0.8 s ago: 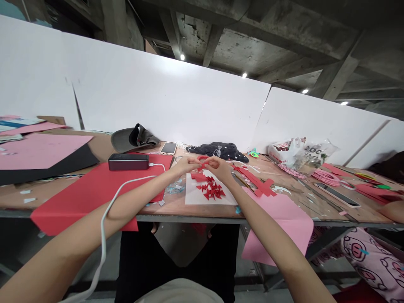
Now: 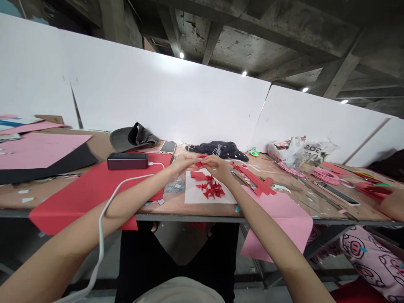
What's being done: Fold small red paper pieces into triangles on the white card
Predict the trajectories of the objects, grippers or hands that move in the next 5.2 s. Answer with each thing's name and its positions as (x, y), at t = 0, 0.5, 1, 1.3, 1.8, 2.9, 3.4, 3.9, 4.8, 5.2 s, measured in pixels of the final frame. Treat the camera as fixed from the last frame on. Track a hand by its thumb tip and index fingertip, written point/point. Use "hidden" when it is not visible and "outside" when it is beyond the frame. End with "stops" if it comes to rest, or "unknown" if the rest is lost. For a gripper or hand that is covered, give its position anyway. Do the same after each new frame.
left hand: (203, 160)/(204, 162) (205, 162)/(204, 167) (205, 163)/(199, 170) (205, 163)/(200, 170) (207, 169)/(202, 173) (204, 164)/(204, 164) (205, 167)/(205, 166) (206, 168)/(204, 169) (201, 164)/(202, 160) (202, 164)/(203, 160)
right hand: (205, 165)/(202, 164) (204, 164)/(203, 165) (204, 166)/(202, 167) (204, 166)/(203, 169) (206, 165)/(205, 165) (206, 162)/(206, 163) (205, 163)/(206, 164) (204, 165)/(207, 160) (210, 158)/(207, 157) (208, 162)/(206, 161)

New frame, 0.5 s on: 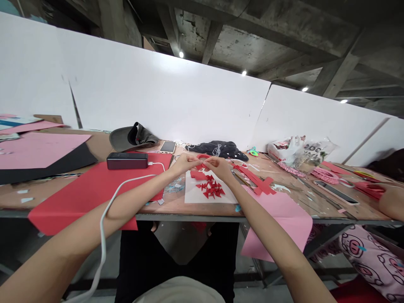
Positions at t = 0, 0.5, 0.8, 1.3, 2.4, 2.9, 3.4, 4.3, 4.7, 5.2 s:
right hand: (204, 164)/(203, 164) (203, 166)/(202, 167) (204, 165)/(203, 169) (206, 165)/(205, 164) (206, 162)/(206, 163) (205, 163)/(206, 164) (204, 165)/(207, 160) (210, 158)/(207, 157) (208, 162)/(206, 161) (206, 165)/(206, 164)

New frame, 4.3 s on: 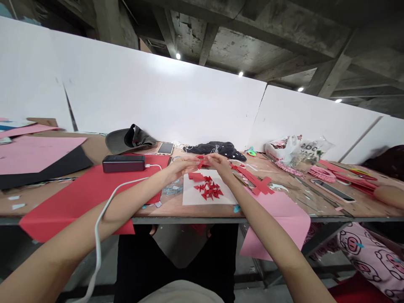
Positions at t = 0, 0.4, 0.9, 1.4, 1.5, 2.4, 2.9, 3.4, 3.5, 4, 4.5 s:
left hand: (199, 165)/(199, 161) (199, 165)/(200, 161) (201, 166)/(201, 163) (200, 164)/(202, 163) (200, 164)/(202, 163) (200, 172)/(203, 169) (199, 162)/(200, 161) (200, 163)/(202, 162) (200, 164)/(202, 162) stops
right hand: (207, 159)/(204, 158) (205, 163)/(203, 162) (203, 166)/(203, 165) (205, 165)/(204, 165) (205, 164)/(203, 165) (202, 170)/(204, 166) (203, 164)/(202, 163) (203, 164)/(202, 165) (203, 164)/(201, 165) (203, 165)/(204, 169) (203, 164)/(203, 164)

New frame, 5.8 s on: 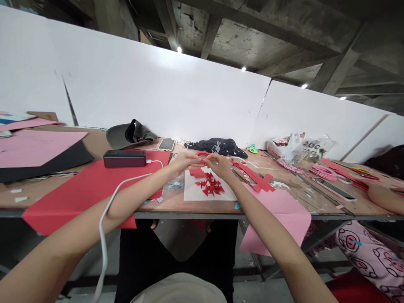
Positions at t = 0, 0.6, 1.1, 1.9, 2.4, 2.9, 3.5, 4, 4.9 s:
small red paper piece: hidden hidden hidden hidden hidden hidden (196, 173) (196, 171) (200, 158)
left hand: (203, 160)/(204, 161) (205, 167)/(207, 165) (204, 166)/(206, 158) (207, 166)/(206, 166) (206, 164)/(205, 166) (192, 171)/(195, 163) (206, 162)/(204, 167) (200, 179)/(200, 178) (199, 160)/(197, 163)

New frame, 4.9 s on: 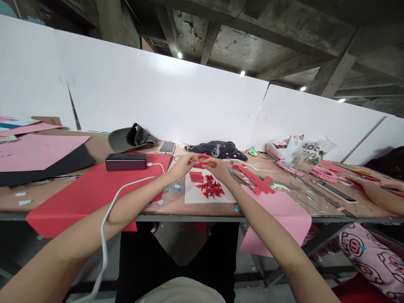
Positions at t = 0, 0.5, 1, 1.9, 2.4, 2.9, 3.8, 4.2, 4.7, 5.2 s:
left hand: (199, 163)/(198, 165) (203, 161)/(202, 161) (202, 163)/(201, 165) (202, 165)/(202, 166) (202, 163)/(202, 161) (204, 170)/(203, 166) (204, 164)/(205, 163) (201, 161)/(207, 163) (197, 162)/(205, 165) (195, 165)/(206, 165)

